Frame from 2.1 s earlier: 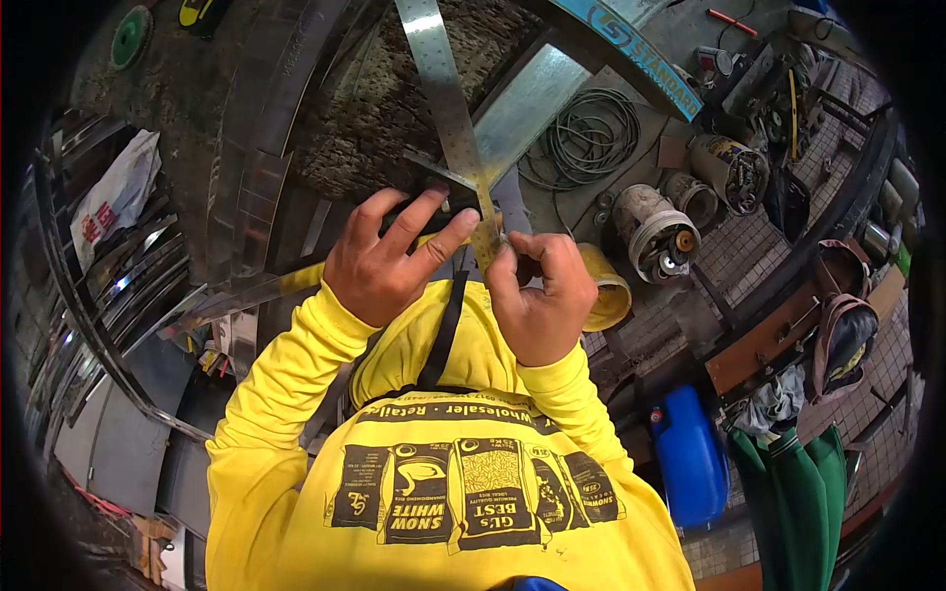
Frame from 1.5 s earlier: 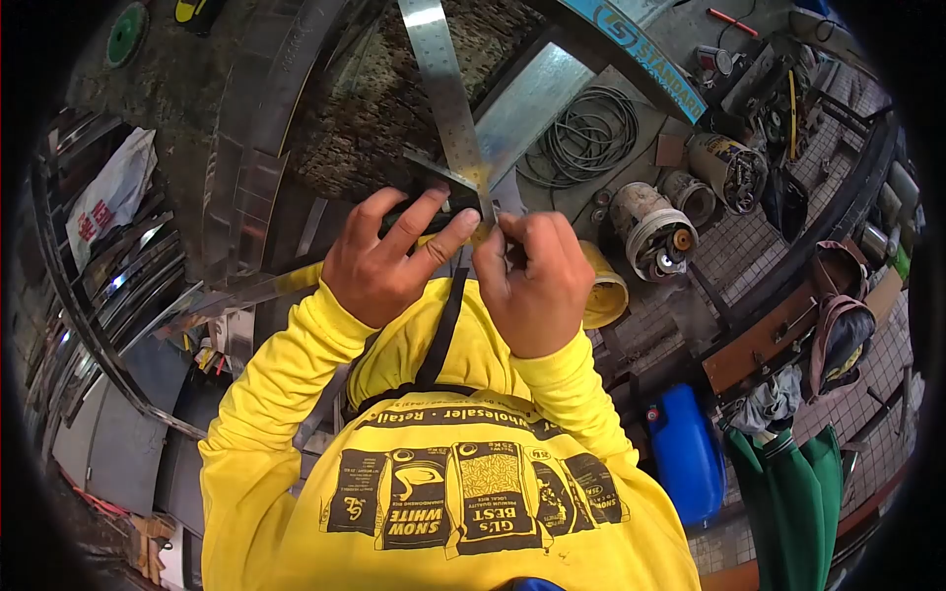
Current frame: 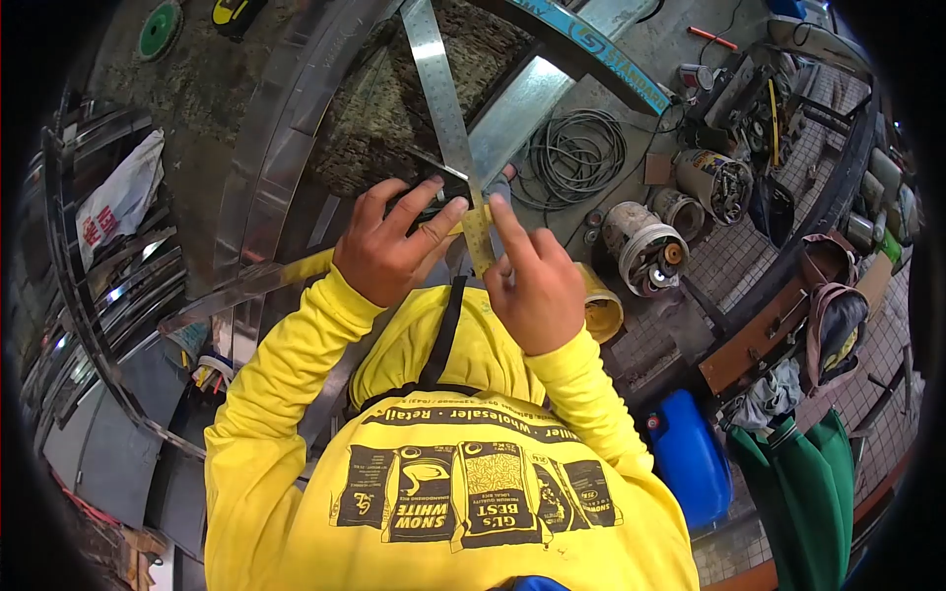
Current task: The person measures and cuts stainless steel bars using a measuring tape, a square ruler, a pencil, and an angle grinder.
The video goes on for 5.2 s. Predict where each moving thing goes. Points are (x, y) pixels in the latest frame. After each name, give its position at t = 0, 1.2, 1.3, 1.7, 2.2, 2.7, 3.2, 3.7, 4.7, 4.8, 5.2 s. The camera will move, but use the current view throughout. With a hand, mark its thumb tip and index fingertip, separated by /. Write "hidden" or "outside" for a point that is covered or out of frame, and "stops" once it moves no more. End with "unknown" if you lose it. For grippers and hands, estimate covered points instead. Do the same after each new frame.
steel combination square: (454, 140) (611, 256) (641, 277) (677, 308) (202, 86) (187, 35) (199, 16) stops
stainless steel square bar: (307, 269) (302, 241) (301, 240) (318, 235) (251, 294) (266, 284) (276, 277) (276, 277) (276, 277) (288, 273) (292, 259)
long blue spirit level: (569, 30) (569, 30) (569, 30) (569, 30) (569, 30) (569, 30) (569, 30) (569, 30) (569, 30) outside outside
left hand: (434, 238)/(460, 201) (364, 252)/(329, 228) (366, 252)/(326, 230) (376, 259)/(338, 233) (265, 273)/(240, 257) (255, 254)/(241, 255) (279, 322)/(272, 322) (342, 173)/(304, 79) (544, 368)/(546, 342) (504, 259)/(510, 226) (495, 216)/(484, 168)
right hand: (498, 265)/(496, 210) (609, 375)/(583, 374) (618, 396)/(593, 391) (620, 430)/(597, 418) (197, 107)/(223, 102) (199, 16)/(219, 27) unknown

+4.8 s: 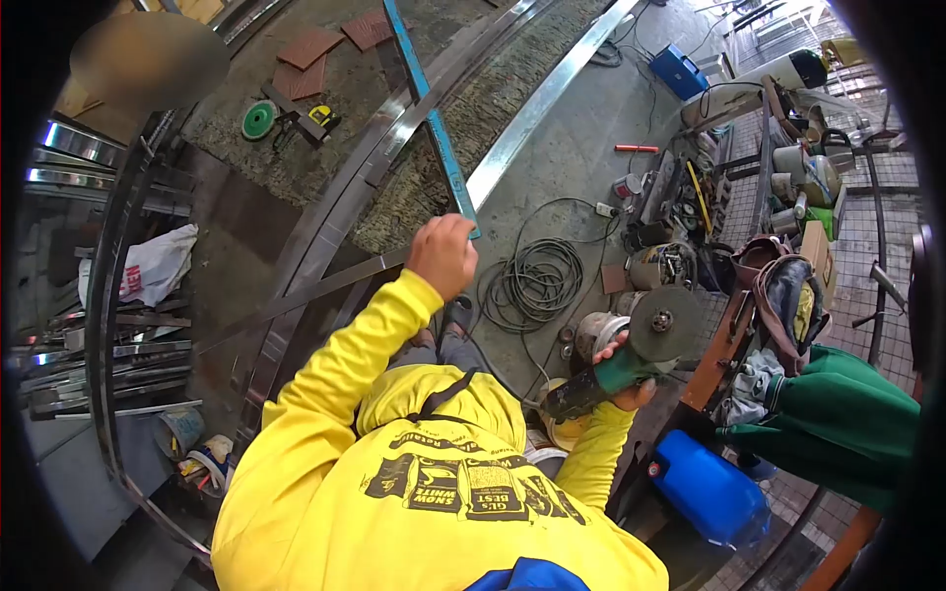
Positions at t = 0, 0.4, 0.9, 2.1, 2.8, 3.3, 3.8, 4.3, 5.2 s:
stainless steel square bar: (333, 282) (333, 282) (341, 289) (354, 306) stops
green angle grinder: (618, 369) (615, 358) (582, 339) (533, 315) (530, 319) (531, 321) (536, 321) (531, 316) (528, 311)
long blue spirit level: (430, 109) (475, 106) stops
left hand: (469, 245)/(471, 227) (464, 233)/(457, 207) (443, 274)/(409, 259) (439, 281)/(409, 253) (436, 283)/(410, 259) stops
right hand: (654, 386)/(626, 336) (629, 370)/(614, 329) (615, 327)/(574, 319) (545, 292)/(540, 277) (537, 298)/(538, 283) (538, 299)/(543, 281) (540, 304)/(542, 288) (538, 299)/(540, 281) (535, 290)/(540, 276)

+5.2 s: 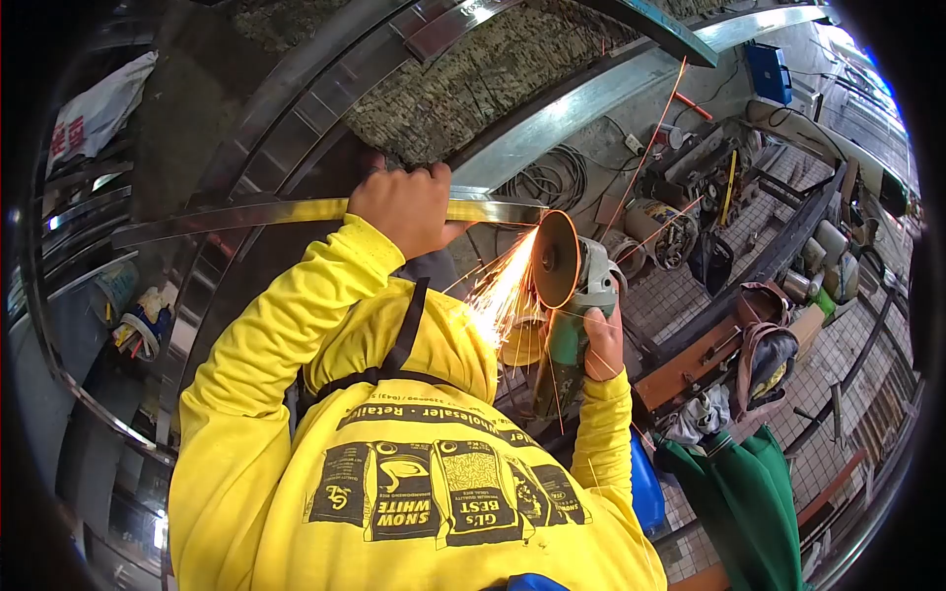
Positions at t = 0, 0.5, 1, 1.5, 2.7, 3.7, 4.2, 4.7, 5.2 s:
green angle grinder: (572, 318) (573, 316) (574, 313) (574, 312) (574, 310) (577, 307) (583, 296) (587, 324) (567, 322)
right hand: (596, 309)/(594, 264) (594, 306)/(593, 265) (598, 303)/(593, 257) (594, 302)/(592, 260) (594, 301)/(594, 261) (595, 297)/(594, 260) (611, 283)/(597, 251) (627, 327)/(599, 287) (594, 326)/(587, 273)

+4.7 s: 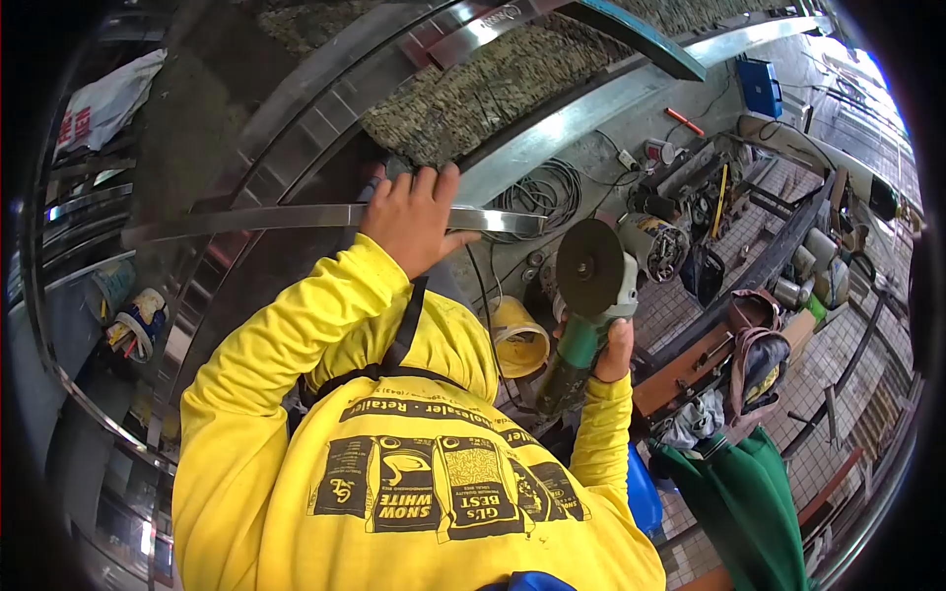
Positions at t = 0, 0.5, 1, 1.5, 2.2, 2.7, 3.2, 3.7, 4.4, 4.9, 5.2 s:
green angle grinder: (585, 321) (567, 319) (563, 313) (567, 311) (570, 309) (570, 310) (572, 307) (573, 306) (571, 305) (573, 297) (589, 310)
left hand: (470, 235)/(448, 166) (465, 232)/(437, 176) (461, 231)/(435, 178) (468, 231)/(433, 180) (467, 232)/(435, 182) (462, 229)/(433, 182) (467, 232)/(434, 184) (467, 232)/(434, 185) (468, 232)/(433, 188) (468, 233)/(432, 188) (465, 221)/(463, 155)
right hand: (624, 320)/(596, 286) (593, 320)/(585, 273) (589, 315)/(584, 268) (589, 311)/(588, 266) (589, 305)/(595, 261) (585, 305)/(595, 264) (585, 304)/(592, 265) (582, 302)/(592, 264) (585, 298)/(594, 259) (594, 291)/(595, 252) (624, 313)/(599, 271)

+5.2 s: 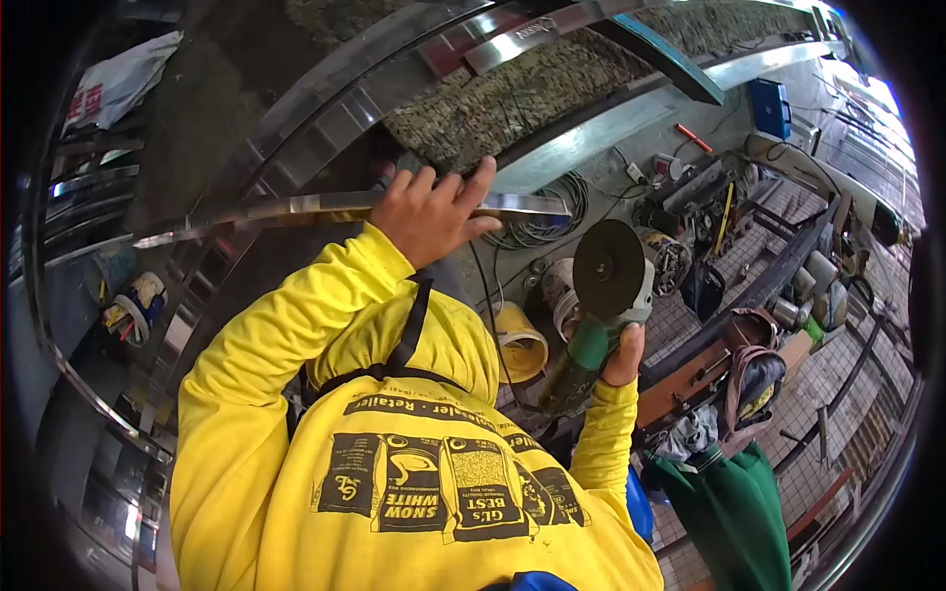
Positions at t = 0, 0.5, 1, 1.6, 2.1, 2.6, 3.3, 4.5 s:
green angle grinder: (599, 322) (574, 328) (576, 315) (578, 315) (580, 312) stops
left hand: (484, 227)/(488, 162) (482, 234)/(447, 199) stops
right hand: (633, 327)/(610, 284) (601, 335)/(589, 286) (600, 320)/(600, 271) (599, 316)/(603, 268) (599, 315)/(601, 269) (600, 313)/(601, 267) (597, 312)/(603, 264) (596, 303)/(603, 261)

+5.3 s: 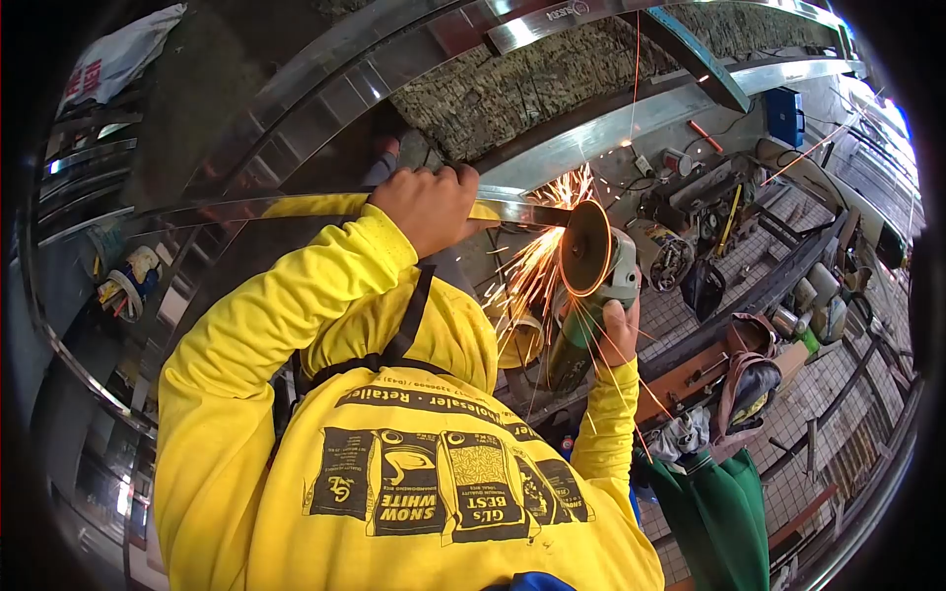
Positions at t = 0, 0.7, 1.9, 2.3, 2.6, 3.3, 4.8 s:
green angle grinder: (593, 301) (591, 330) (575, 326) (579, 321) (579, 319) (578, 318) (570, 319)
left hand: (490, 226)/(453, 181) (493, 229)/(470, 171) stops
right hand: (612, 302)/(615, 256) (623, 339)/(615, 290) (598, 330)/(604, 279) (601, 328)/(608, 273) (600, 325)/(612, 274) (603, 325)/(606, 271) (592, 321)/(603, 274)

